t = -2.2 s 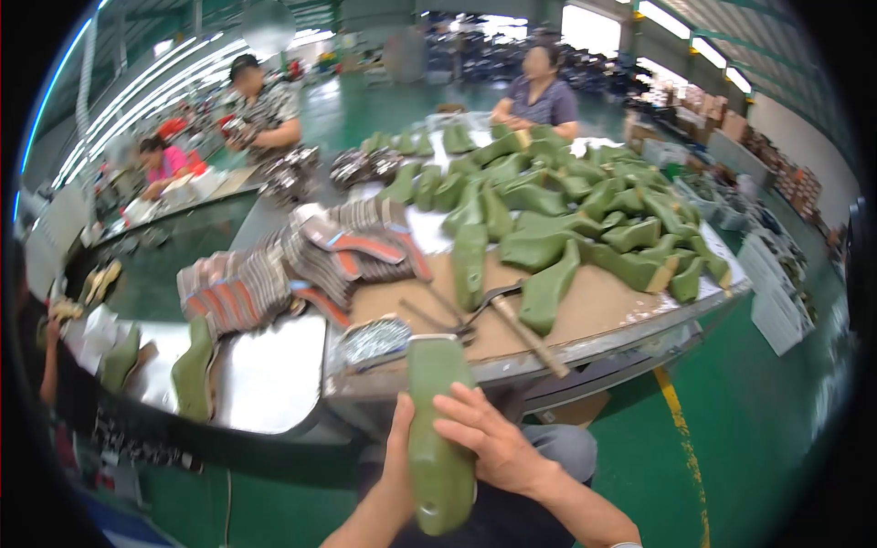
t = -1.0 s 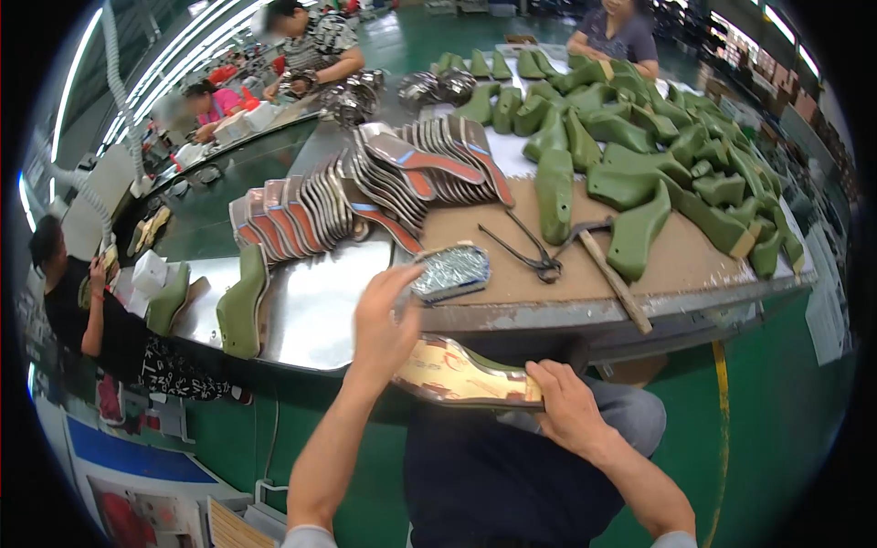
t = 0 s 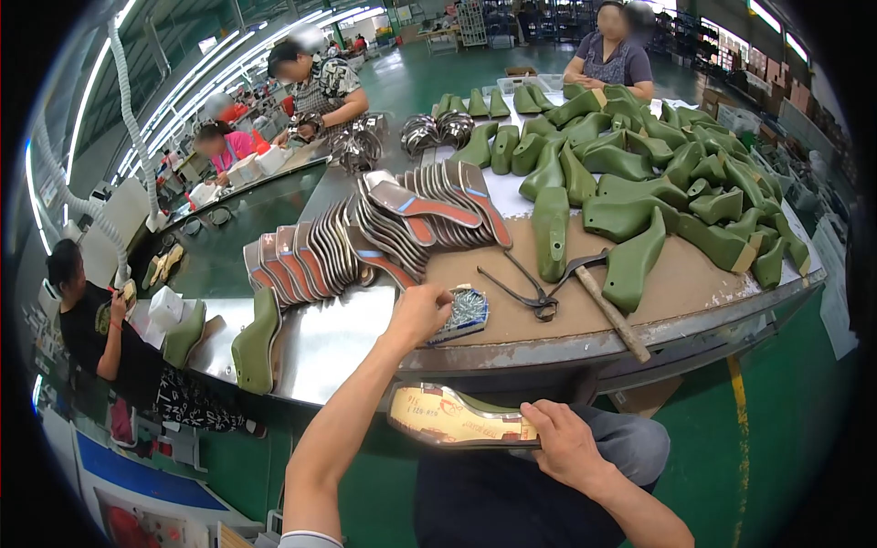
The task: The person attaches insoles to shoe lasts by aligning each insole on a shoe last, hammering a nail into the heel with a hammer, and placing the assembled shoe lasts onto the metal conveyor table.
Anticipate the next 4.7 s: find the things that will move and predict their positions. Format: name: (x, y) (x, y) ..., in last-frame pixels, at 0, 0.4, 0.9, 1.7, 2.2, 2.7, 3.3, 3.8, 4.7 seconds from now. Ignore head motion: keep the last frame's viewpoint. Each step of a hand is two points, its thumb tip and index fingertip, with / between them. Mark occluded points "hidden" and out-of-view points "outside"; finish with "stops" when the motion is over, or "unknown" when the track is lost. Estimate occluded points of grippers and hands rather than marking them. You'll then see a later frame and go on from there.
green shoe last: (469, 419) (471, 417) (474, 419) (473, 425) (472, 429) (470, 416) (470, 417) (479, 420) (486, 425)
insole with yellow underside: (460, 419) (463, 423) (466, 423) (466, 424) (466, 424) (459, 417) (459, 418) (476, 414) (485, 420)
wooden-handled hammer: (603, 304) (603, 304) (603, 304) (603, 304) (603, 304) (603, 304) (603, 304) (598, 295) (642, 410)
left hand: (447, 305)/(447, 296) (416, 275)/(430, 244) (577, 398)/(603, 341) (288, 270)/(456, 221) (150, 281)/(280, 189) (447, 308)/(449, 297) (445, 298)/(439, 295) (516, 406)/(516, 396) (536, 424)/(536, 419)
right hand: (537, 447)/(526, 407) (534, 439)/(527, 403) (540, 439)/(531, 403) (535, 446)/(526, 408) (536, 447)/(525, 407) (535, 450)/(525, 408) (536, 450)/(526, 407) (599, 347)/(609, 316) (641, 458)/(657, 418)

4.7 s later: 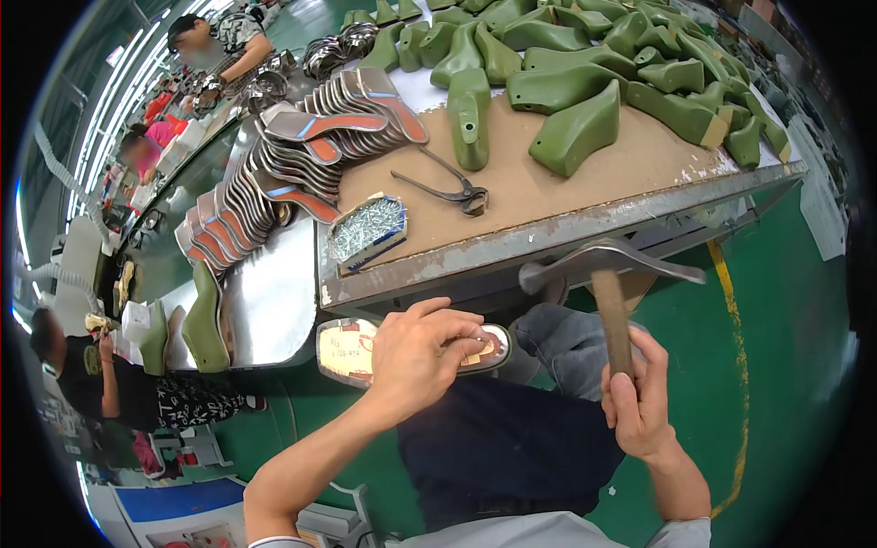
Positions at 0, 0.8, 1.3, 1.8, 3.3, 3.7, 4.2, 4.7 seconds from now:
green shoe last: (414, 355) (412, 357) (426, 358) (416, 363) (257, 353) (220, 337) (210, 337) (181, 347)
insole with yellow underside: (411, 349) (408, 351) (423, 352) (413, 358) hidden hidden (237, 330) (200, 341)
wooden-handled hammer: (611, 312) (591, 338) (606, 357) (573, 363) (554, 197) (539, 204) (537, 210) (544, 211)
green shoe last: (204, 321) (204, 321) (204, 321) (204, 321) (204, 321) (204, 321) (204, 321) (166, 333)
left hand: (475, 345)/(475, 338) (478, 362)/(474, 330) (462, 382)/(463, 331) (463, 382)/(456, 334) (281, 378)/(247, 316) (244, 367)/(224, 368) (219, 364)/(207, 362) (186, 369)/(176, 375)
right hand: (616, 379)/(629, 326) (597, 405)/(607, 360) (601, 412)/(623, 369) (597, 417)/(606, 389) (593, 252)/(572, 216) (573, 255)/(552, 216) stops

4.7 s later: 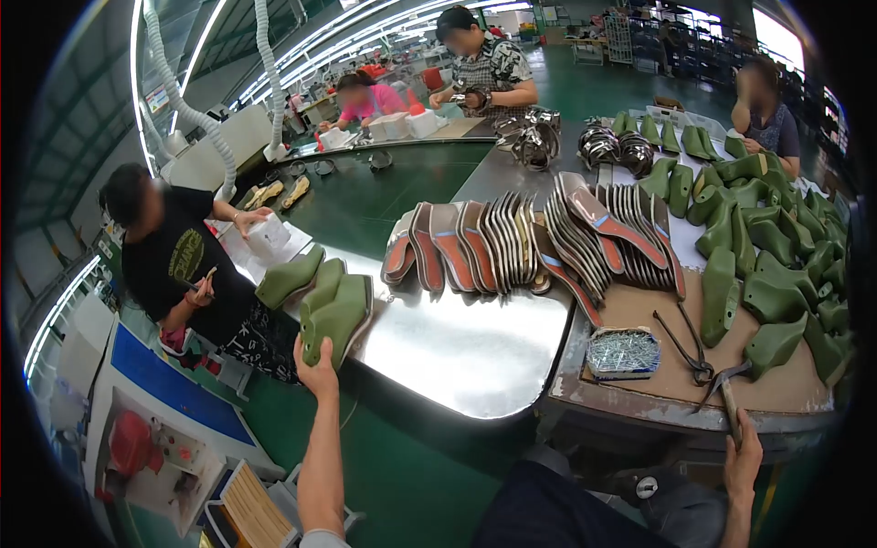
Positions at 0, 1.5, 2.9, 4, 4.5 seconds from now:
green shoe last: (774, 344) (774, 344) (655, 464) (602, 464) (610, 471)
insole with yellow underside: (399, 249) (375, 255) (701, 424) (646, 460) (668, 468)
left hand: (327, 340)/(307, 334) (380, 267)/(374, 269) (638, 423)/(655, 369) (639, 332)/(638, 323) (673, 473)/(680, 468)
right hand: (732, 445)/(743, 413) (768, 392)/(789, 377) (670, 504)/(712, 468) (650, 504)/(671, 481) (740, 446)/(756, 415)

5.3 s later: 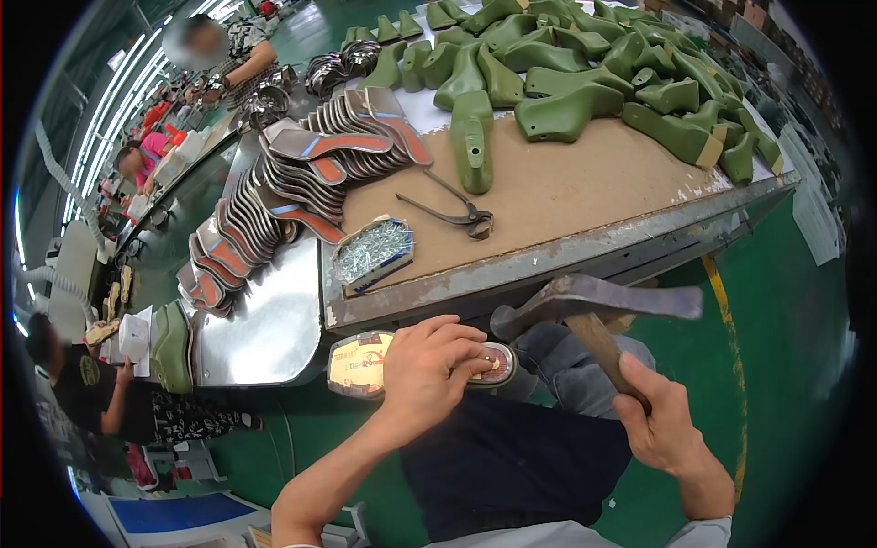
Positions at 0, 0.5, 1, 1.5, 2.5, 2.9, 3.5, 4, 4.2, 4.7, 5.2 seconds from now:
wooden-handled hammer: (596, 336) (605, 338) (591, 373) (616, 308) (584, 283) (592, 211) (593, 210) (600, 218) (401, 289) (390, 265) (630, 198)
green shoe last: (422, 370) (424, 370) (431, 377) (424, 380) (427, 376) (453, 352) (235, 343) (256, 339) (261, 332) (266, 332) (195, 361)
insole with yellow underside: (419, 364) (422, 364) (429, 371) (420, 374) (425, 371) (455, 348) (250, 392) (254, 363) (257, 353) (261, 352) hidden
left hand: (481, 363)/(482, 354) (478, 383)/(476, 342) (485, 394)/(472, 346) (479, 395)/(466, 347) (481, 393)/(469, 343) (481, 396)/(500, 342) (232, 353)/(178, 308) (297, 342)/(267, 307) (288, 355)/(257, 308) (288, 350)/(264, 299) (216, 368)/(171, 367)
right hand: (610, 406)/(617, 359) (615, 413)/(624, 363) (613, 431)/(627, 393) (643, 409)/(666, 362) (614, 352)/(617, 313) (629, 263)/(616, 227) (630, 263)/(622, 229) (600, 290)/(604, 249) (424, 363)/(409, 312) (411, 333)/(396, 294) (649, 237)/(648, 211)

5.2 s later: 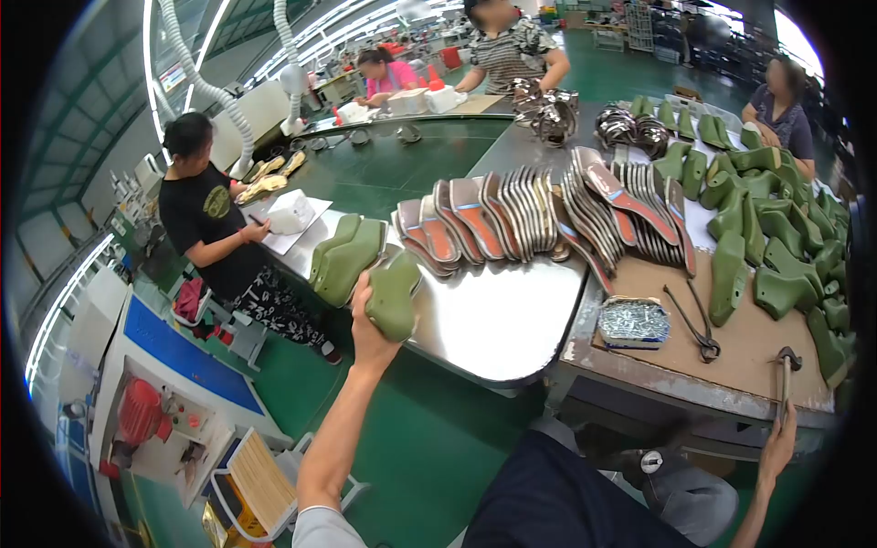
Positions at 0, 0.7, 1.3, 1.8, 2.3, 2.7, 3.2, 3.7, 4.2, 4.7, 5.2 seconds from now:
green shoe last: (393, 295) (387, 275) stops
green shoe last: (728, 216) (728, 216) (728, 216) (728, 216) (728, 216) (717, 213) (740, 200) (672, 282) (662, 430) (621, 429) (619, 430)
insole with yellow underside: (628, 200) (628, 200) (630, 205) (628, 220) (547, 326) (564, 340) (567, 360) (616, 374) (671, 387) (624, 428) (624, 428)
green shoe last: (784, 293) (784, 293) (770, 305) (779, 320) (769, 312) stops
left hand: (416, 318)/(377, 287) (396, 316)/(372, 286) (649, 208)/(637, 220) (641, 234)/(644, 231) (567, 352)/(563, 340) (585, 369)/(582, 361) (576, 370)/(567, 347) (645, 306)/(638, 295) (667, 360)/(662, 318) (630, 341)/(637, 319) (646, 307)/(646, 298)
right hand: (781, 422)/(791, 402) (730, 295)/(745, 289) (778, 273)/(796, 290) (762, 256)/(764, 254) (740, 242)/(754, 239) (720, 208)/(743, 219) (735, 200)/(738, 200) (702, 344)/(723, 282) (674, 462)/(715, 426) (652, 471)/(663, 452) (654, 467)/(668, 449)

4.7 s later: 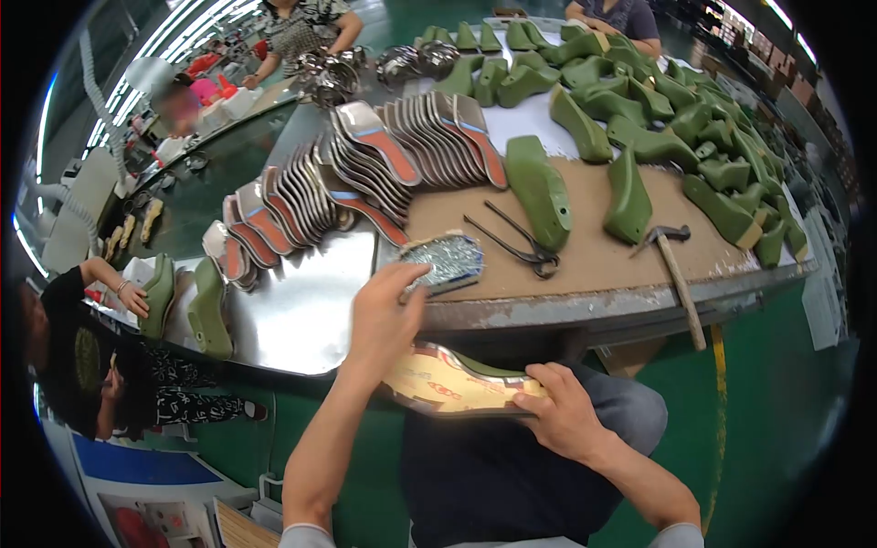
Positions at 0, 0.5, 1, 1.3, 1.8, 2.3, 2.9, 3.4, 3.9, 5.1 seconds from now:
wooden-handled hammer: (677, 281) (677, 281) (677, 281) (677, 281) (685, 261) (639, 415) (605, 411) (631, 425) (767, 411) (642, 272)
green shoe last: (469, 379) (465, 381) (467, 384) (485, 393) (487, 400) (482, 402) (494, 402) (484, 408) (479, 407) (257, 357)
insole with yellow underside: (459, 384) (457, 384) (461, 386) (488, 388) (501, 396) (493, 399) (514, 402) (497, 409) (488, 408) hidden
left hand: (419, 294)/(419, 268) (439, 246)/(439, 236) (435, 246)/(437, 230) (529, 384)/(534, 377) (541, 398)/(543, 392) (540, 404)/(543, 398) (525, 433)/(544, 382) (527, 432)/(533, 385) (526, 430)/(530, 386) (270, 390)/(252, 394)
right hand: (521, 415)/(514, 398) (519, 412)/(517, 395) (526, 412)/(518, 399) (556, 403)/(559, 377) (697, 306)/(699, 275) (651, 467)/(661, 433) (626, 465)/(641, 429) (649, 482)/(667, 456) (682, 483)/(702, 451) (650, 324)/(651, 292)

